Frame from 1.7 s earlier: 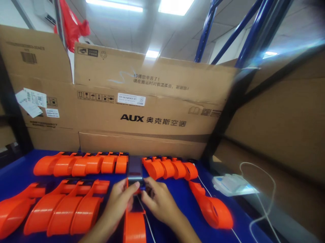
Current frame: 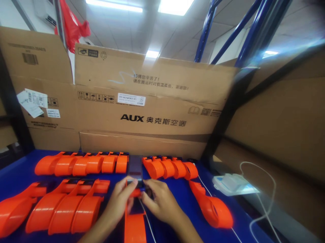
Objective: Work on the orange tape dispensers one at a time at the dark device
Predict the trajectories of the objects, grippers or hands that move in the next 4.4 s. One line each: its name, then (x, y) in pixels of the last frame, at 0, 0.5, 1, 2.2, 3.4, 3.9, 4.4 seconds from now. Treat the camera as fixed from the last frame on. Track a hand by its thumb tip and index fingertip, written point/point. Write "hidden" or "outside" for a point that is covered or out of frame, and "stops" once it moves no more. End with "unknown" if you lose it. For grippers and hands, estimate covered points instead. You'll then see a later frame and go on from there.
orange tape dispenser: (135, 221) (131, 219) (132, 221) hidden (135, 219) (127, 217) (120, 214)
thin metal blade: hidden (132, 176) (133, 178) hidden (141, 176) (152, 168) (132, 192)
small black plastic clip: hidden (135, 180) (137, 182) (147, 185) hidden hidden hidden
dark translucent plastic flap: (136, 181) (149, 182) hidden hidden hidden hidden hidden
left hand: (137, 179)/(139, 186) (133, 176)/(135, 180) (136, 176)/(137, 181) unknown
right hand: (143, 191)/(140, 189) (151, 178)/(155, 187) (149, 177)/(147, 178) (152, 184)/(148, 181) (148, 176)/(146, 179) (156, 171)/(154, 173) (140, 191)/(134, 189)

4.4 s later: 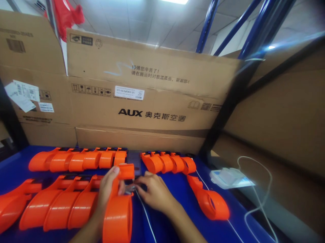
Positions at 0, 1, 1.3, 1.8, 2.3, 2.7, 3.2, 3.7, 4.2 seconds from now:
orange tape dispenser: (118, 211) (138, 192) (140, 189) (190, 211) (199, 205) stops
orange tape dispenser: (154, 163) (154, 163) (154, 163) (154, 163) (154, 163) (150, 162) (148, 162) (126, 198) (132, 205)
dark translucent plastic flap: hidden hidden hidden hidden hidden hidden (146, 142) (131, 160) (135, 164)
left hand: (120, 164)/(120, 183) (125, 167)/(123, 164) (127, 168)/(124, 163) (130, 170)/(132, 169) (131, 170)/(132, 169) (129, 169)/(131, 167) (130, 169)/(130, 163) (127, 168)/(125, 165) (132, 171)/(131, 165)
right hand: (138, 186)/(133, 185) (148, 179)/(143, 168) (142, 196)/(139, 185) (187, 193)/(191, 197) (167, 174)/(163, 155) (158, 169)/(152, 154) (147, 173)/(144, 151) (150, 168)/(145, 161) (142, 177)/(143, 185)

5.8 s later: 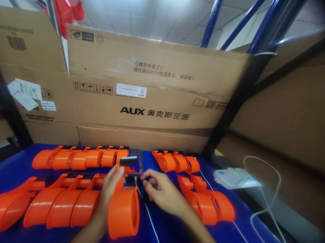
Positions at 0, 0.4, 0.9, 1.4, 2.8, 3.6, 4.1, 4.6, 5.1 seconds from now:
orange tape dispenser: (124, 207) (132, 210) (137, 215) (134, 211) (127, 212) (129, 213) (133, 215) (122, 210) (128, 212)
thin metal blade: hidden hidden hidden hidden (129, 167) (130, 167) (134, 171) (122, 163) (128, 167)
small black plastic clip: hidden hidden hidden hidden (132, 172) (133, 172) (137, 176) (143, 170) (147, 177)
dark translucent plastic flap: (129, 161) (136, 165) (135, 172) (133, 169) hidden hidden hidden hidden hidden
left hand: (123, 166)/(123, 172) (133, 173)/(132, 168) (137, 174)/(137, 179) (133, 170)/(134, 173) (129, 169)/(131, 182) (131, 169)/(133, 178) (136, 173)/(137, 176) (120, 164)/(129, 175) (127, 168)/(130, 180)
right hand: (144, 181)/(141, 181) (143, 178)/(143, 163) (145, 183)/(141, 176) (143, 182)/(138, 163) (150, 175)/(151, 178) (151, 181)/(144, 175) (146, 176)/(141, 169) (147, 173)/(145, 170) (140, 173)/(138, 176)

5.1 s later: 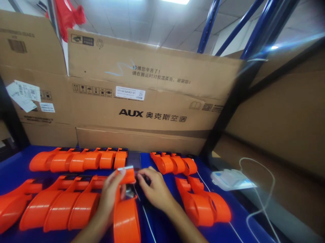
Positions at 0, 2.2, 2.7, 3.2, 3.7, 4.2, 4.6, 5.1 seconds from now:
orange tape dispenser: (126, 214) hidden (151, 160) (149, 165) stops
orange tape dispenser: (164, 163) (164, 163) (164, 163) (164, 163) (164, 163) (164, 165) (167, 155) (145, 174)
dark translucent plastic flap: hidden hidden hidden hidden hidden hidden (161, 142) (123, 149)
right hand: (138, 175)/(136, 178) (139, 182)/(135, 169) (150, 165)/(155, 152) (148, 167)/(153, 158) (166, 165)/(163, 157) (160, 165)/(163, 158) (163, 158)/(168, 151) (144, 192)/(149, 172)

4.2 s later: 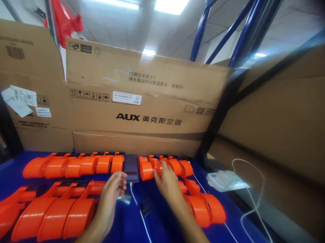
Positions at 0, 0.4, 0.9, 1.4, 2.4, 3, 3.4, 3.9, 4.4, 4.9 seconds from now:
orange tape dispenser: (159, 167) (160, 158) (139, 177) (123, 210) (113, 210) (110, 209) (109, 208) (123, 212) (121, 213) (125, 213)
dark translucent plastic flap: hidden (157, 146) (120, 153) (130, 167) (127, 168) (124, 167) (122, 166) (129, 176) stops
left hand: (120, 173)/(125, 174) (123, 175)/(127, 175) (119, 172)/(119, 163) (126, 177)/(124, 174) (121, 172)/(123, 180) unknown
right hand: (157, 168)/(160, 161) (159, 161)/(164, 153) (141, 195)/(146, 176) (136, 179)/(136, 185) (135, 185)/(137, 191) (119, 206)/(116, 202) (135, 181)/(131, 176) (138, 186)/(136, 167) (137, 187)/(133, 168) (139, 186)/(133, 169)

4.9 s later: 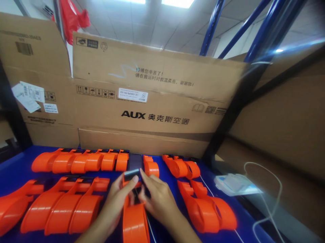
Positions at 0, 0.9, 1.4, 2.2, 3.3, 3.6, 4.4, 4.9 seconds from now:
orange tape dispenser: (136, 218) (134, 220) (127, 222) (130, 224) (130, 225) (131, 225) (136, 218) hidden
thin metal blade: hidden hidden (131, 172) (132, 176) (135, 176) (138, 179) (143, 172) (150, 170)
small black plastic clip: hidden hidden (134, 177) (139, 181) (154, 180) hidden hidden hidden
left hand: (138, 177)/(137, 178) (134, 175)/(135, 184) (132, 173)/(134, 182) (136, 176)/(139, 182) (135, 176)/(137, 185) (136, 178)/(137, 183) (136, 181)/(134, 174) unknown
right hand: (145, 186)/(139, 168) (144, 186)/(142, 175) (160, 170)/(156, 175) (142, 186)/(136, 175) (150, 180)/(145, 175) (143, 180)/(141, 182) (150, 172)/(149, 175) (155, 170)/(155, 175)

